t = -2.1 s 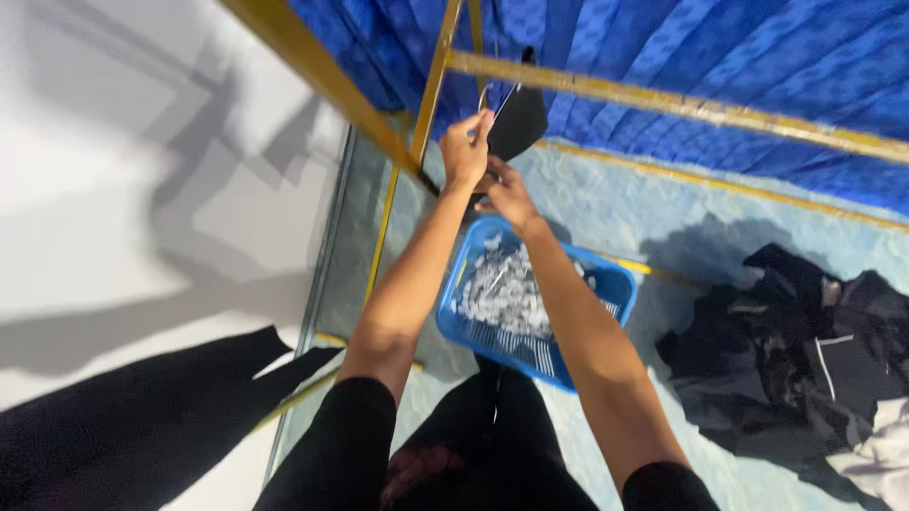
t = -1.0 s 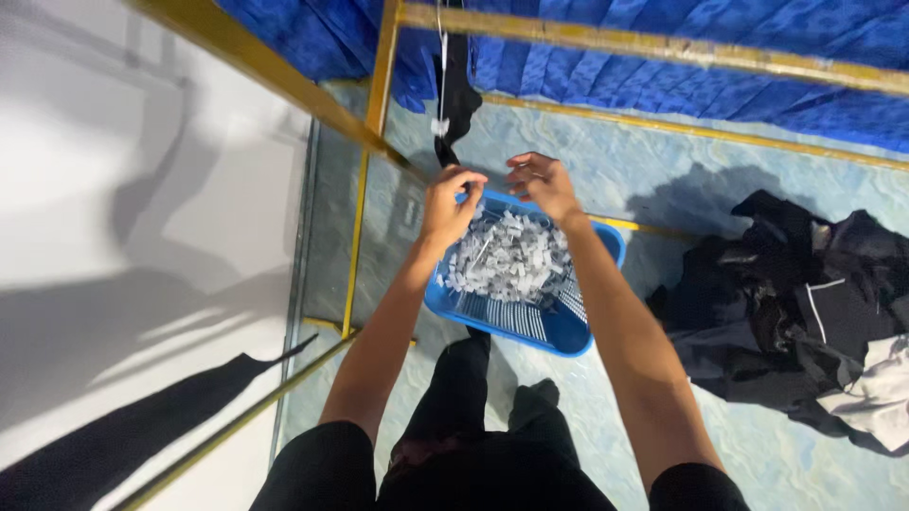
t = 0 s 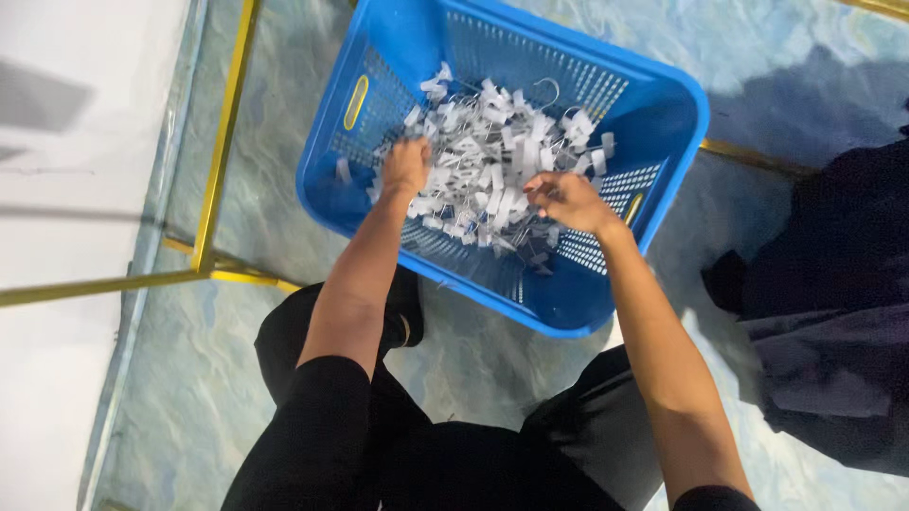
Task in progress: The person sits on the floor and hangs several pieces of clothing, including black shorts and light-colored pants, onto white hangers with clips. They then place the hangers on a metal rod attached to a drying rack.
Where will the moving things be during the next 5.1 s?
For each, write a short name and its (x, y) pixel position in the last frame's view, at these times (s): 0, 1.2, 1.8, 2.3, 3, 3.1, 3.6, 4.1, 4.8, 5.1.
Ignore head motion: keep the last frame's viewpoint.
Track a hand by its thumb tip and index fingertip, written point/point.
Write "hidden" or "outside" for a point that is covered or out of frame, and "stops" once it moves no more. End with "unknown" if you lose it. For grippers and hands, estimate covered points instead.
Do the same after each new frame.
white clip hanger: hidden hidden (506, 158) (558, 160) (644, 218) (673, 227) (820, 255) outside (884, 170) (899, 152)
left hand: (426, 151)/(425, 145) (461, 195)/(468, 180) (460, 165)/(456, 150) (432, 174)/(427, 149) (616, 180)/(615, 190) (654, 206)/(662, 195) (809, 240)/(821, 239) outside (844, 185)/(828, 192) (820, 185)/(824, 194)
right hand: (538, 199)/(530, 192) (473, 162)/(456, 165) (485, 153)/(491, 146) (531, 154)/(533, 145) (645, 206)/(631, 199) (681, 214)/(662, 205) outside outside (855, 221)/(901, 206) (845, 168)/outside

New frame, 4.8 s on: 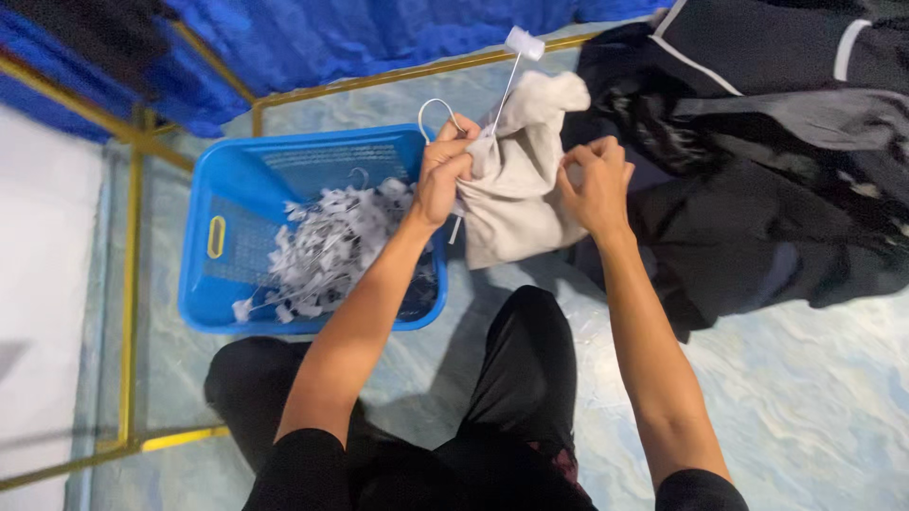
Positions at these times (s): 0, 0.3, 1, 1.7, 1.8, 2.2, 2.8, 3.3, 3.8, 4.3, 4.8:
white clip hanger: (486, 139) (435, 132) (380, 147) (307, 131) (306, 143) (299, 153) (312, 191) (405, 207) (420, 215) (415, 165) (409, 160)
light beige shorts: (518, 177) (448, 182) (424, 222) (401, 194) (418, 194) (445, 195) (478, 202) (490, 238) (481, 226) (466, 227) (474, 206)
left hand: (470, 161)/(466, 171) (411, 177)/(420, 181) (435, 229)/(369, 103) (343, 142)/(329, 129) (338, 152)/(328, 136) (332, 168)/(316, 154) (335, 204)/(327, 192) (403, 228)/(402, 221) (405, 223)/(381, 172) (406, 130)/(433, 99) (408, 121)/(428, 99)
right hand: (558, 172)/(565, 148) (484, 147)/(513, 100) (476, 197)/(476, 154) (500, 178)/(506, 163) (520, 168)/(527, 148) (565, 147)/(576, 110) (582, 147)/(604, 94) (479, 127)/(475, 82) (461, 137)/(459, 105) (460, 161)/(462, 79) (519, 120)/(502, 61)

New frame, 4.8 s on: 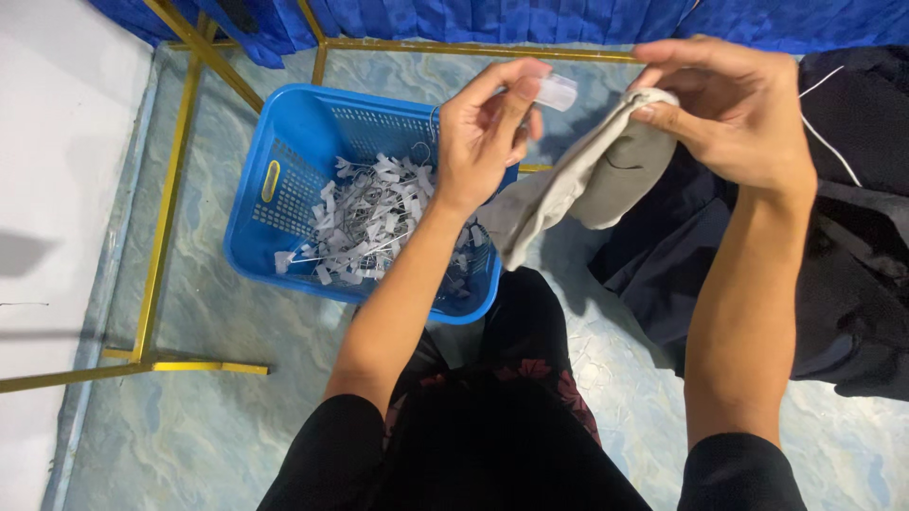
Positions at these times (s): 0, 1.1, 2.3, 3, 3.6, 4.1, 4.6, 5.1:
white clip hanger: (514, 125) (545, 142) (580, 98) (555, 144) (560, 160) (560, 167) (534, 169) (536, 118)
light beige shorts: (589, 177) (591, 165) (609, 158) (607, 182) (612, 184) (615, 174) (589, 179) (623, 147)
left hand: (531, 85)/(549, 70) (581, 90)/(588, 60) (480, 155)/(488, 130) (500, 137)/(478, 152) (611, 121)/(617, 105) (614, 119)/(619, 106) (597, 122)/(583, 81) (525, 168)/(523, 112)
right hand: (636, 108)/(639, 48) (608, 82)/(632, 46) (708, 84)/(728, 63) (694, 101)/(713, 71) (643, 103)/(649, 72) (651, 82)/(660, 59) (612, 117)/(619, 89) (668, 76)/(685, 41)

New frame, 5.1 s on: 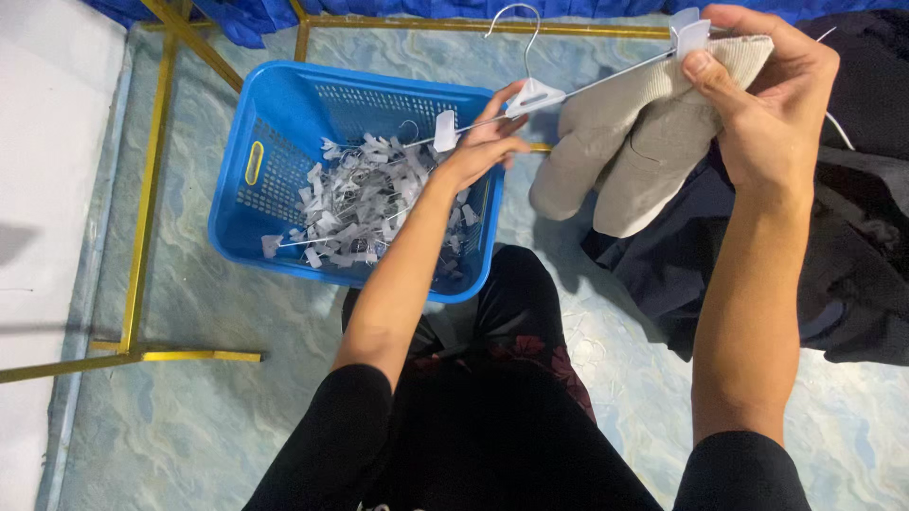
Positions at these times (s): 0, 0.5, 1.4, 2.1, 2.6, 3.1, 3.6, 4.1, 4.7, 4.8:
white clip hanger: (537, 98) (585, 92) (601, 102) (619, 109) (616, 122) (631, 123) (631, 130) stops
light beige shorts: (632, 135) (630, 161) (621, 170) (613, 175) (564, 159) (567, 169) (546, 168) (559, 173) stops
left hand: (520, 150)/(520, 90) (526, 163)/(539, 127) (532, 120)/(512, 99) (523, 106)/(522, 79) (576, 96)/(578, 59) (546, 126)/(580, 37) (524, 121)/(537, 82) (531, 104)/(531, 70) (535, 127)/(537, 88) (537, 126)/(539, 91)
right hand: (686, 60)/(707, 23) (747, 71)/(774, 35) (733, 105)/(747, 77) (709, 128)/(726, 113) (678, 109)/(699, 94) (642, 75)/(627, 67) (609, 90)/(607, 80) (582, 98)/(601, 77) (584, 110)/(592, 105) (578, 109)/(585, 104)

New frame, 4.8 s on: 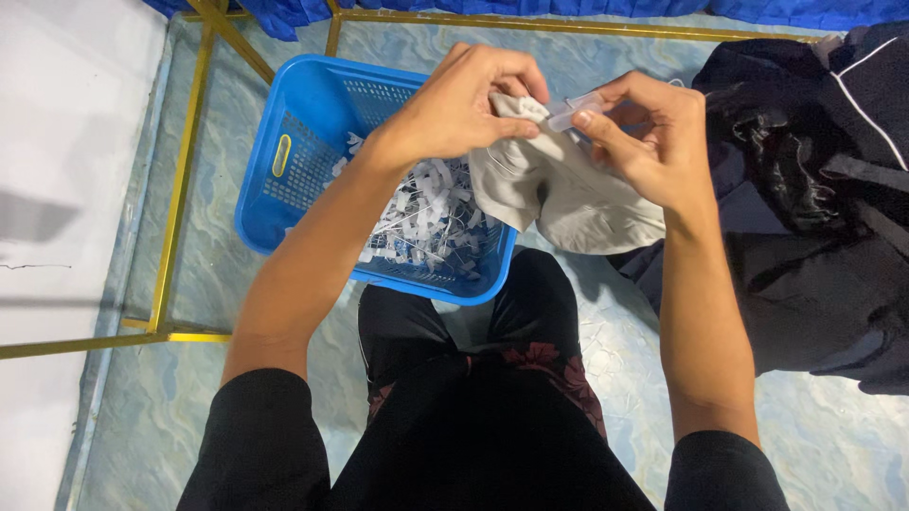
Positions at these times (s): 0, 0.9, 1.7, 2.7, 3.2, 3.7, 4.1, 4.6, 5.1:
white clip hanger: (629, 136) (609, 119) (467, 50) (276, 3) outside outside outside outside outside
light beige shorts: (557, 177) (548, 161) (449, 129) (312, 71) (328, 70) outside outside outside outside
left hand: (536, 134)/(537, 99) (538, 117)/(533, 75) (355, 76)/(354, 65) (147, 32)/(155, 18) outside outside outside outside outside
right hand: (576, 116)/(585, 110) (536, 126)/(552, 83) (469, 65)/(488, 42) (404, 18)/(394, 15) (364, 3)/outside (314, 43)/outside (202, 22)/outside outside outside

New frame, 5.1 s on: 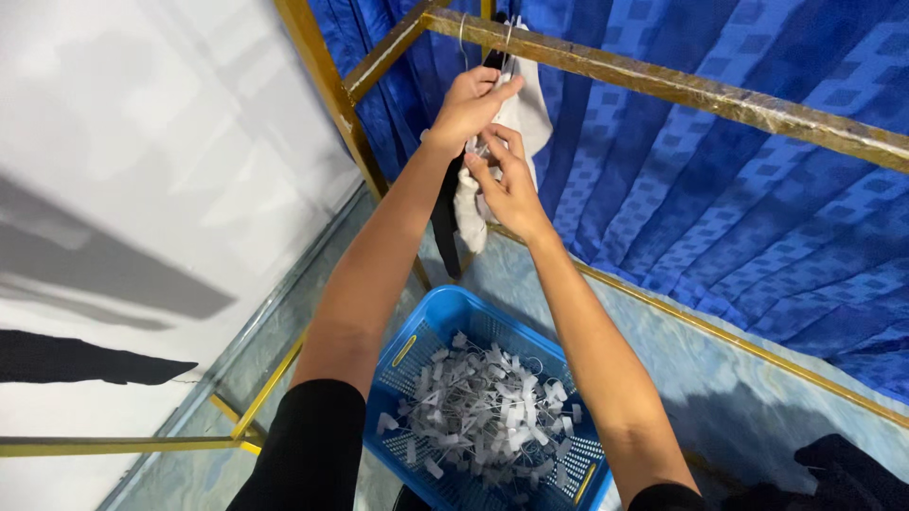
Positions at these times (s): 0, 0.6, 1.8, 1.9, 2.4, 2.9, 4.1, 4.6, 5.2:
white clip hanger: (494, 99) (491, 100) (481, 109) (478, 110) hidden hidden hidden hidden hidden
light beige shorts: (504, 142) (487, 164) (488, 174) (488, 173) (461, 214) (461, 214) (461, 214) hidden hidden
left hand: (514, 82)/(502, 76) (438, 105)/(428, 121) (479, 163)/(445, 131) (472, 156)/(454, 142) (448, 322)/(445, 320) (437, 378)/(436, 372) outside outside outside
right hand: (467, 161)/(475, 128) (481, 101)/(511, 53) (486, 104)/(505, 65) (487, 103)/(504, 75) (521, 295)/(513, 294) (546, 456)/(537, 446) outside outside outside

